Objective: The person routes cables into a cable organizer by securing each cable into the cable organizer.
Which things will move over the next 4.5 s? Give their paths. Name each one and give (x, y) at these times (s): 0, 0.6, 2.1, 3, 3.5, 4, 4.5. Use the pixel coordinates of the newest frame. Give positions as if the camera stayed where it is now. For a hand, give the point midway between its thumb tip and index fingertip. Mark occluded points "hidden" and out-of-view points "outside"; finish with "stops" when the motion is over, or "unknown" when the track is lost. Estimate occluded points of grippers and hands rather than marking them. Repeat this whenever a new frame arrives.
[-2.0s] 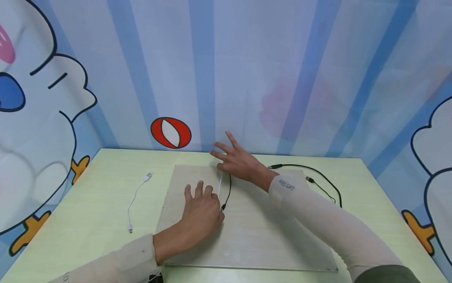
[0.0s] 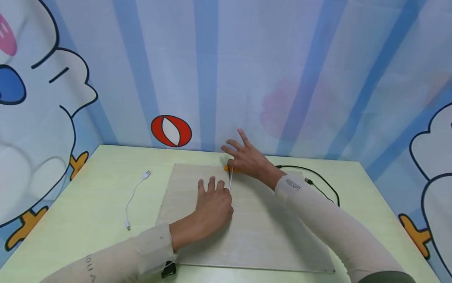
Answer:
short white USB cable: (230, 184) (233, 183) (230, 181) (232, 184) (232, 185) (233, 198) (233, 198)
left hand: (226, 198) (228, 197) (229, 198) (229, 199) (230, 198) (221, 197) (209, 196)
right hand: (234, 161) (236, 161) (235, 160) (233, 163) (232, 160) (221, 161) (213, 164)

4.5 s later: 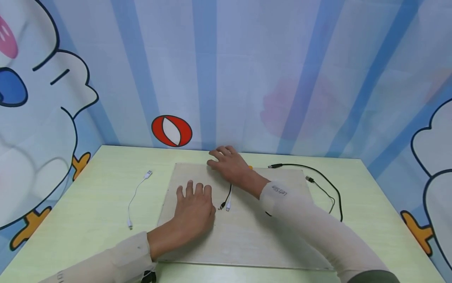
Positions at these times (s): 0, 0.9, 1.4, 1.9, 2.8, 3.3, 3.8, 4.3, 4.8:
left hand: (210, 195) (190, 199) (186, 203) (178, 206) (160, 210) (147, 211) (138, 215) (133, 214) (136, 218)
right hand: (213, 163) (202, 169) (200, 168) (197, 169) (190, 171) (188, 172) (186, 172) (177, 173) (170, 175)

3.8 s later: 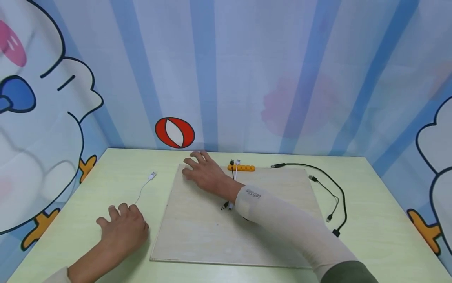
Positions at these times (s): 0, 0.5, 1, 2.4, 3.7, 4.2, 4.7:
short white USB cable: (140, 194) (141, 194) (141, 195) (151, 200) (167, 201) (176, 200) (184, 198)
left hand: (143, 216) (138, 214) (141, 219) (145, 223) (166, 220) (176, 218) (184, 217)
right hand: (189, 172) (180, 174) (174, 176) (169, 180) (179, 174) (186, 172) (192, 172)

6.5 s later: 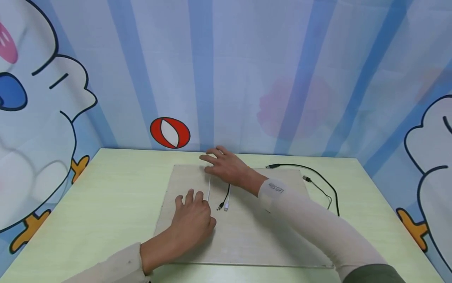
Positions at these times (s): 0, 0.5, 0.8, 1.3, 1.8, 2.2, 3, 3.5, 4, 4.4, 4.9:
short white USB cable: (209, 189) (216, 187) (220, 186) (226, 184) (230, 182) (235, 179) (236, 176) stops
left hand: (208, 210) (213, 207) (215, 205) (221, 202) (226, 199) (234, 198) stops
right hand: (212, 168) (220, 165) (223, 165) (227, 166) (232, 164) (235, 163) (235, 160) (236, 161) (235, 164) (235, 164) (240, 162)

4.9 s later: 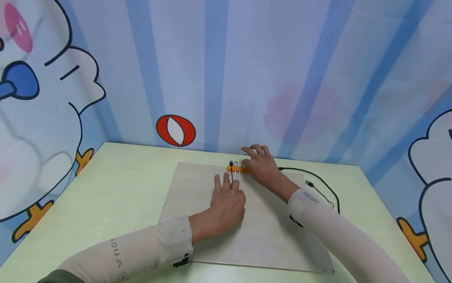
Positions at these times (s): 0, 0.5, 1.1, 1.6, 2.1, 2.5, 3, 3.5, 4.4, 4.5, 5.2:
left hand: (237, 199) (239, 195) (242, 186) (245, 179) (250, 173) (259, 174) (271, 175) (285, 177) (299, 181) (301, 182) (306, 181)
right hand: (243, 164) (250, 170) (259, 175) (269, 180) (282, 192) (287, 201) (292, 207) (307, 209) (322, 218) (324, 217) (319, 216)

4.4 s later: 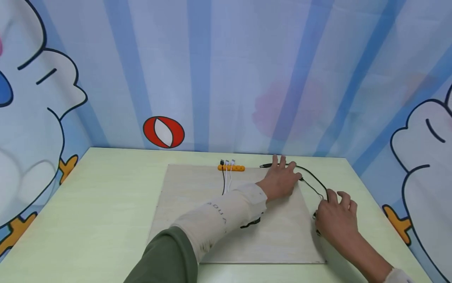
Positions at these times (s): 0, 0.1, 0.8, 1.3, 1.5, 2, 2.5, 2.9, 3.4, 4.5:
thin black USB cable: (316, 192) (316, 192) (316, 192) (324, 184) (323, 183) (316, 187) (318, 188) (314, 192) (298, 192) (268, 190)
left hand: (289, 176) (291, 177) (296, 176) (295, 177) (297, 176) (298, 176) (299, 172) (288, 174) (271, 172) (252, 166)
right hand: (313, 211) (315, 210) (310, 210) (312, 209) (312, 209) (313, 209) (316, 211) (313, 213) (298, 208) (270, 204)

